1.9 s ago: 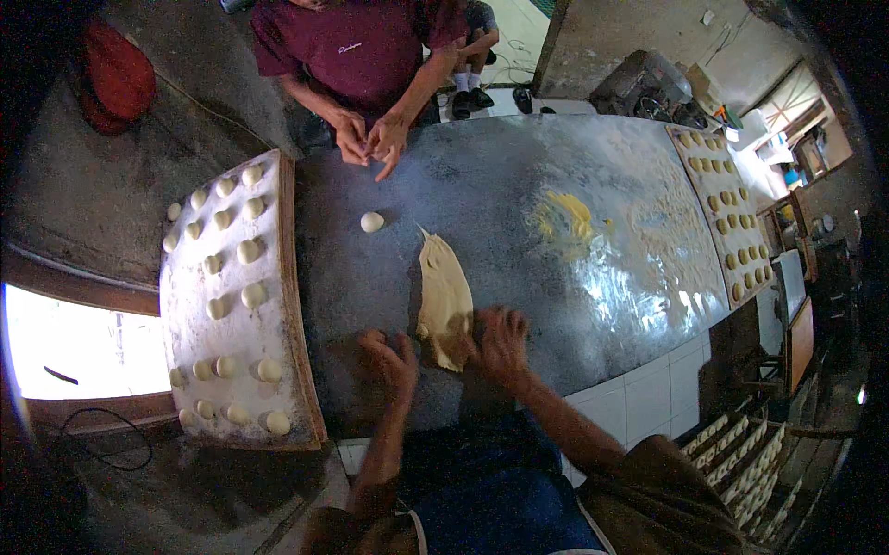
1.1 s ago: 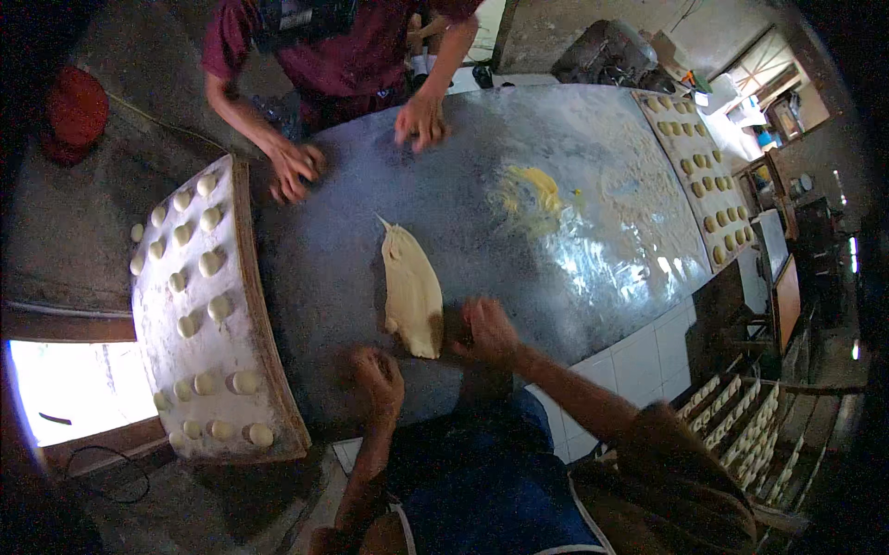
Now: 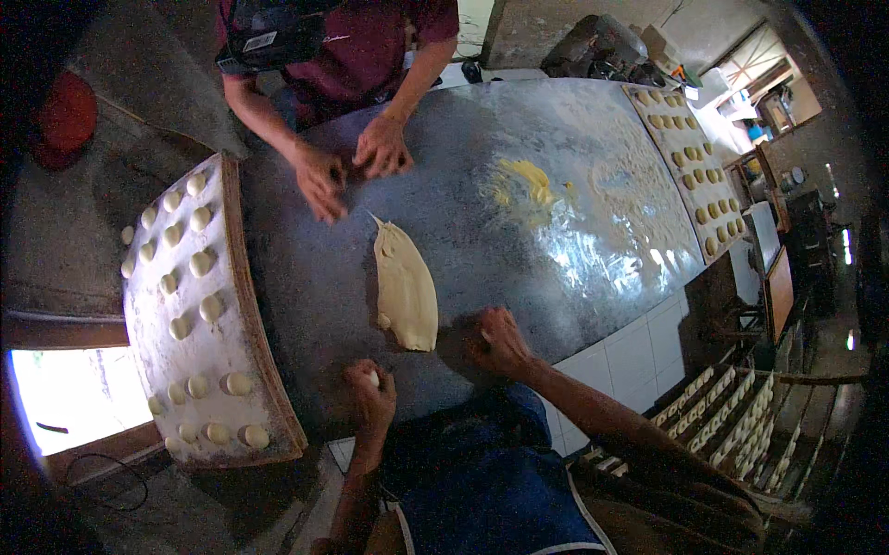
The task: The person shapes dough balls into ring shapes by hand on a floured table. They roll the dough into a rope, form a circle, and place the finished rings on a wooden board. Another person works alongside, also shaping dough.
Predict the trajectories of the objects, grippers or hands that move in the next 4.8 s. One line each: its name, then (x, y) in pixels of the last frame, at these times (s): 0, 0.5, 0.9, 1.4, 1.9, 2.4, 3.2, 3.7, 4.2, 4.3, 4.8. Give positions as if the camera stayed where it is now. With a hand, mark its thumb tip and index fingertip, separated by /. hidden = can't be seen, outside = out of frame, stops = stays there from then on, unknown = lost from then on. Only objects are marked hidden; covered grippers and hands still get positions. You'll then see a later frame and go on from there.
small dough ball: (374, 377) (331, 379) (338, 383) (353, 397) (410, 398) (373, 387) (350, 359) (381, 378) (347, 383) (349, 383) (243, 403)
small dough ball: (489, 336) (529, 304) (524, 306) (538, 322) (447, 386) (495, 363) (511, 314) (501, 337) (533, 328) (535, 331) (417, 346)
left hand: (380, 365)/(366, 366) (343, 374)/(331, 375) (351, 399)/(319, 369) (361, 399)/(359, 382) (409, 398)/(407, 386) (383, 381)/(366, 377) (364, 354)/(352, 348) (382, 363)/(369, 363) (362, 395)/(334, 369) (363, 396)/(346, 367) (274, 415)/(254, 389)
right hand: (474, 341)/(485, 324) (504, 308)/(512, 302) (513, 304)/(520, 300) (555, 334)/(564, 296) (436, 397)/(434, 380) (489, 372)/(487, 355) (491, 327)/(491, 311) (493, 326)/(499, 316) (518, 336)/(520, 314) (530, 337)/(531, 315) (415, 362)/(402, 344)

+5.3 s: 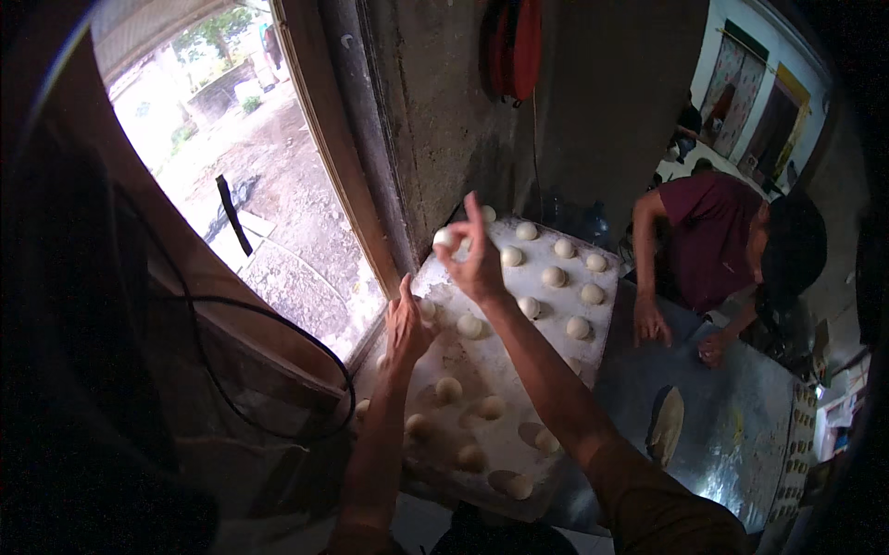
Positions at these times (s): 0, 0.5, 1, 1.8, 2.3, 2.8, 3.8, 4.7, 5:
wooden tray of dough balls: (489, 354) (476, 347) (473, 351) (544, 380) outside hidden hidden hidden hidden
small dough ball: (425, 309) (407, 313) (407, 313) (407, 313) (407, 313) (407, 313) hidden hidden hidden
small dough ball: (446, 240) (429, 278) (429, 278) (429, 278) (429, 278) (429, 278) hidden hidden hidden
left hand: (432, 323)/(404, 276) (339, 396)/(333, 392) (321, 389)/(315, 389) (509, 453)/(518, 439) outside outside unknown
right hand: (434, 250)/(474, 195) (558, 466)/(576, 451) (543, 483)/(548, 474) (519, 526)/(533, 517) outside outside unknown

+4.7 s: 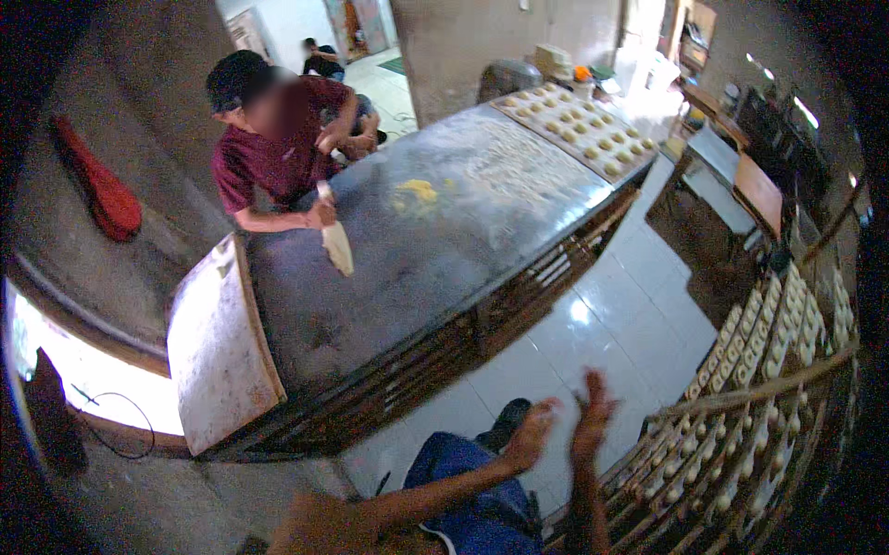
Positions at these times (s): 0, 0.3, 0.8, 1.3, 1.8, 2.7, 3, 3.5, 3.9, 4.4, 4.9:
long slab of dough: (336, 243) (336, 243) (336, 243) (336, 243) (336, 243) (347, 258) (331, 258) (331, 258) (343, 276) stops
left hand: (554, 420)/(559, 401) (374, 363)/(423, 356) (314, 368)/(353, 361) (310, 240)/(322, 222) (343, 263)/(319, 252) (358, 264)/(368, 268) (364, 279)/(369, 281) (366, 291)/(369, 296) (350, 319)/(354, 300) (331, 328)/(310, 327) (339, 323)/(327, 325)
right hand: (612, 403)/(597, 373) (402, 343)/(410, 308) (433, 179)/(449, 158) (365, 231)/(339, 228) (376, 270)/(356, 284) (382, 294)/(389, 292) (324, 268)/(318, 270) (316, 295)/(314, 293) (363, 327)/(362, 321) (411, 292)/(402, 267) (411, 304)/(416, 286)

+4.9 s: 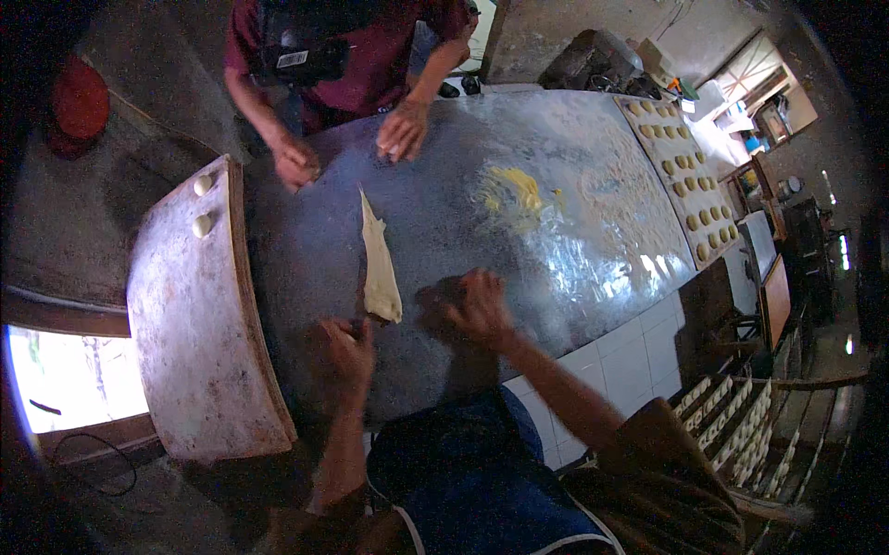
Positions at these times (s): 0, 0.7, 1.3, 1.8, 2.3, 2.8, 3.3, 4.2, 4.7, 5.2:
long slab of dough: (379, 266) (379, 266) (379, 266) (380, 265) (381, 267) (381, 267) (381, 267) (381, 267) (381, 267) (369, 240)
small dough ball: (350, 334) (335, 343) (335, 373) (347, 376) (332, 362) (363, 368) (332, 358) (345, 382) (348, 381) (355, 354)
small dough ball: (467, 308) (492, 303) (512, 334) (411, 320) (464, 345) (444, 353) (492, 324) (522, 341) (527, 341) (388, 257)
left hand: (366, 331)/(349, 330) (345, 338)/(333, 337) (348, 362)/(340, 364) (352, 380)/(344, 365) (353, 353)/(336, 348) (368, 356)/(352, 352) (344, 344)/(333, 342) (355, 390)/(339, 366) (348, 395)/(361, 376) (363, 368)/(361, 331)
right hand: (460, 328)/(472, 305) (477, 326)/(482, 312) (485, 340)/(493, 325) (392, 331)/(402, 321) (459, 337)/(461, 321) (440, 350)/(439, 336) (472, 337)/(478, 326) (502, 327)/(506, 321) (529, 354)/(534, 322) (386, 270)/(389, 252)

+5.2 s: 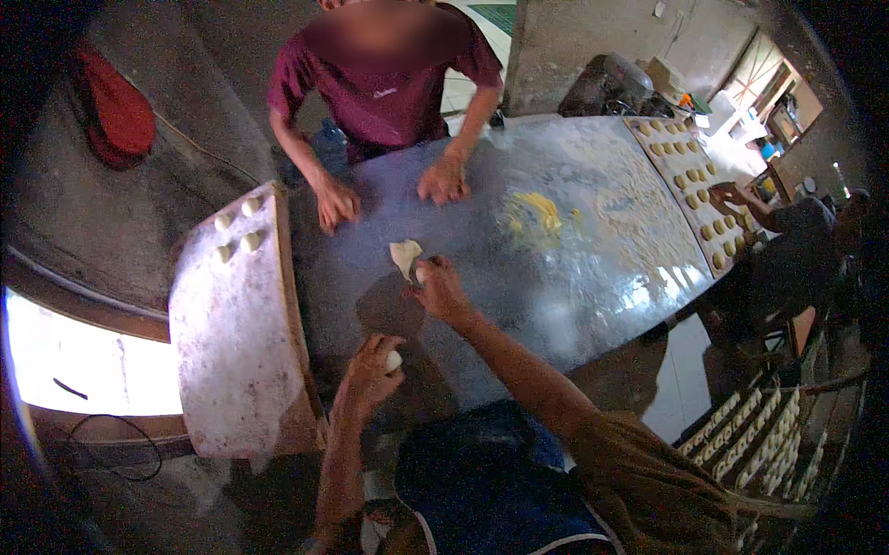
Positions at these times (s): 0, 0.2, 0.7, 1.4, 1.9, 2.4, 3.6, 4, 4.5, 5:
long slab of dough: (406, 257) (411, 250) (406, 257) (406, 257) (406, 257) (406, 257) (406, 257) (406, 257) (474, 359) (494, 349)
small dough ball: (392, 361) (391, 337) (399, 339) (400, 370) (371, 380) (374, 395) (306, 419) (291, 430) stops
small dough ball: (422, 275) (425, 267) (515, 364) (489, 345) (529, 337) (514, 357) (276, 367) (271, 375) stops
left hand: (398, 374)/(398, 340) (397, 344)/(396, 304) (401, 345)/(394, 300) (403, 365)/(398, 370) (384, 370)/(377, 369) (384, 388)/(370, 374) (318, 423)/(284, 419) (311, 436)/(271, 434) (389, 390)/(367, 375) (383, 387)/(362, 375)
right hand: (421, 289)/(422, 272) (411, 271)/(413, 255) (494, 369)/(496, 355) (478, 349)/(482, 333) (510, 347)/(511, 334) (511, 343)/(516, 336) (283, 392)/(273, 343) (422, 297)/(435, 269) (478, 362)/(465, 353) (482, 359)/(489, 336)

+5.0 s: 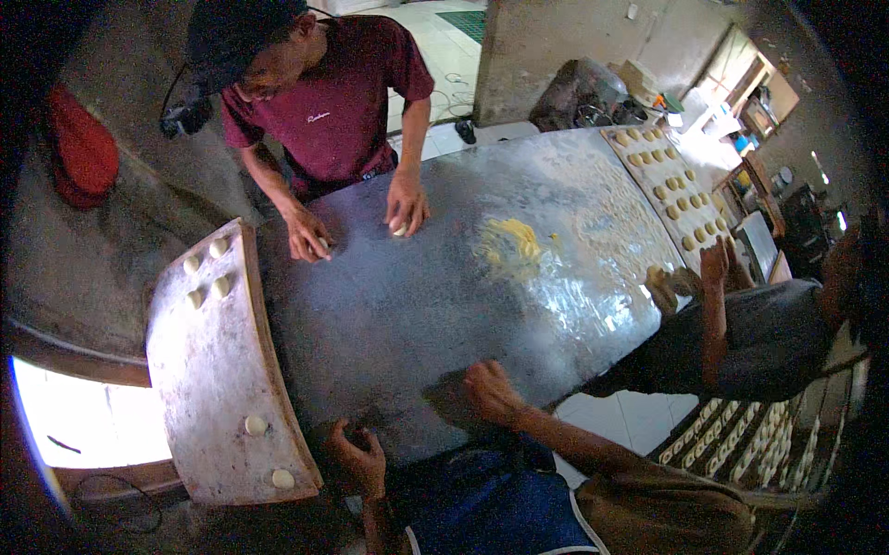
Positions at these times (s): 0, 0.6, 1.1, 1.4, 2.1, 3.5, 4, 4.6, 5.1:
long slab of dough: (475, 383) (486, 334) (473, 360) (498, 336) (501, 363) (378, 303) stops
left hand: (366, 430)/(344, 419) (366, 430)/(344, 422) (369, 430)/(346, 423) (365, 429)/(342, 422) (362, 435)/(342, 424) (372, 427)/(356, 418) (399, 436)/(390, 425) (510, 343)/(509, 311) (588, 307)/(582, 276)
right hand: (464, 392)/(469, 368) (480, 352)/(484, 338) (471, 357)/(476, 338) (484, 332)/(489, 321) (499, 366)/(506, 357) (391, 343)/(399, 291) (487, 441)/(490, 415) (515, 423)/(515, 405) (616, 412)/(619, 409)

